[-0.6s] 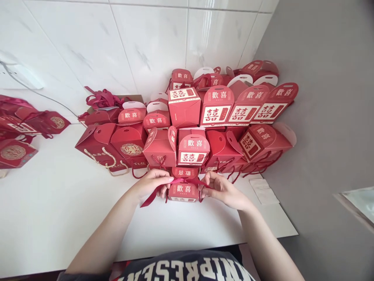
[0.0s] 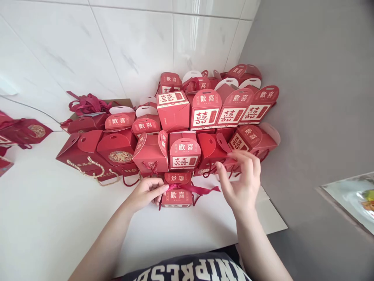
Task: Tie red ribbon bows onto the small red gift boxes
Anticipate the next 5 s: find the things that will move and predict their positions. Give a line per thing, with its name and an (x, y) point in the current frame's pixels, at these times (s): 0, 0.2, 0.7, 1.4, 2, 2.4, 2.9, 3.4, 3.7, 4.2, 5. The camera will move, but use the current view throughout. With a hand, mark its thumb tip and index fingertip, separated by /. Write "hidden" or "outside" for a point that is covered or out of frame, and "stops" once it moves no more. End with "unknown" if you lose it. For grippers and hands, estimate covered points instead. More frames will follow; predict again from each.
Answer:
red petal-top box with red cord: (213, 151) (210, 148) (227, 144) (233, 144) stops
pink double-happiness box with open flaps: (184, 151) (184, 151) (184, 151) (184, 152) (208, 149) stops
pink open-flap box with red cord: (151, 153) (151, 153) (151, 153) (149, 153) (146, 152) (178, 153) stops
red double-happiness box with folded flap: (252, 140) (252, 140) (262, 139) stops
left hand: (169, 186)/(161, 196) (166, 186)/(161, 195) (166, 187)/(162, 195) (145, 164)/(139, 149) (144, 165)/(133, 152) (175, 163)/(166, 150) (102, 153)/(54, 145) (107, 162)/(62, 153) (152, 186)/(154, 184) (165, 183)/(159, 189) (161, 189)/(155, 197)
right hand: (212, 166)/(221, 157) (204, 156)/(222, 140) (224, 151)/(241, 137) (192, 157)/(194, 150) (220, 152)/(225, 140) (214, 158)/(216, 145) (194, 167)/(193, 157) (194, 180)/(190, 179) (195, 184)/(194, 185) (192, 181)/(198, 187) (183, 187)/(190, 197)

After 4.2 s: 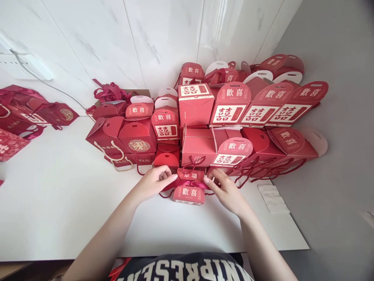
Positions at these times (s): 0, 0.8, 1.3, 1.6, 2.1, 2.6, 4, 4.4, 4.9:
small red gift box with ribbon bow: (190, 187) (185, 188) (187, 192) (186, 192) (187, 196) (186, 196) (183, 196) stops
left hand: (178, 177)/(171, 182) (173, 182)/(167, 189) (182, 189)/(171, 195) (178, 193)/(167, 196) (174, 204)/(175, 206) (184, 189)/(185, 189) (183, 188)/(176, 186) (181, 188)/(176, 188) (184, 184)/(177, 185)
right hand: (206, 178)/(211, 186) (197, 184)/(203, 195) (197, 184)/(204, 196) (197, 181)/(209, 191) (196, 182)/(207, 191) (201, 186)/(204, 196) (189, 184)/(189, 185) (185, 186)/(186, 187) (190, 191)/(185, 193)

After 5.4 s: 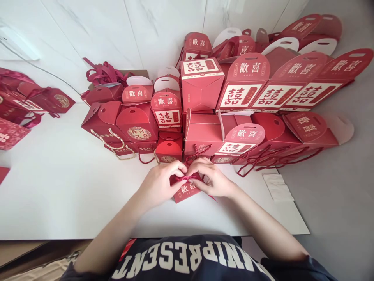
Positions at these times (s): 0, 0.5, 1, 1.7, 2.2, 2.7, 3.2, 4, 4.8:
left hand: (184, 180)/(185, 175) (181, 179)/(184, 184) (180, 176)/(176, 181) (176, 179)/(173, 186) (169, 180)/(168, 178) (177, 187)/(176, 177) (169, 183)/(176, 181) (175, 169)/(166, 178) (183, 189)/(183, 180)
right hand: (191, 181)/(188, 178) (193, 176)/(191, 179) (188, 180)/(185, 177) (194, 180)/(192, 180) (200, 176)/(199, 173) (197, 178)/(198, 180) (195, 186)/(198, 189) (194, 179)/(206, 192) (190, 182)/(191, 183)

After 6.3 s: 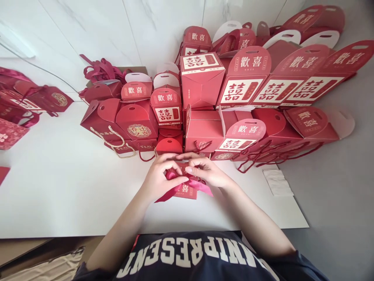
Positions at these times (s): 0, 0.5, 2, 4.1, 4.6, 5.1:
small red gift box with ribbon bow: (184, 182) (183, 181) (179, 184) outside stops
red petal-top box with gold rope handle: (102, 119) (102, 119) (102, 119) (102, 119) (93, 121) (159, 173)
left hand: (187, 177)/(180, 175) (184, 179)/(179, 178) (172, 192)/(158, 187) (54, 118)/(49, 114) (107, 131)/(71, 99) (167, 195)/(155, 153)
right hand: (186, 171)/(195, 178) (188, 164)/(196, 173) (191, 175)/(196, 184) (189, 186)/(189, 191) (191, 187)/(188, 190) (199, 178)/(196, 181)

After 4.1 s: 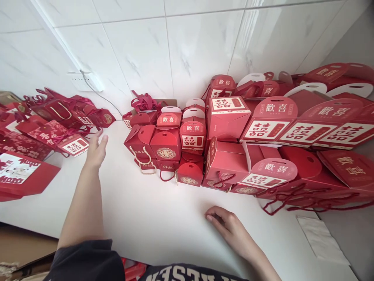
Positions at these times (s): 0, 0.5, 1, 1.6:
red petal-top box with gold rope handle: (139, 142) (137, 139) (182, 195) (197, 201)
left hand: (110, 135)/(106, 130) (145, 149)/(126, 122) (189, 221)/(182, 175) (124, 98)/(125, 99)
right hand: (210, 216)/(208, 221) (211, 217)/(208, 220) (221, 209)/(217, 212) (228, 210)/(224, 211)

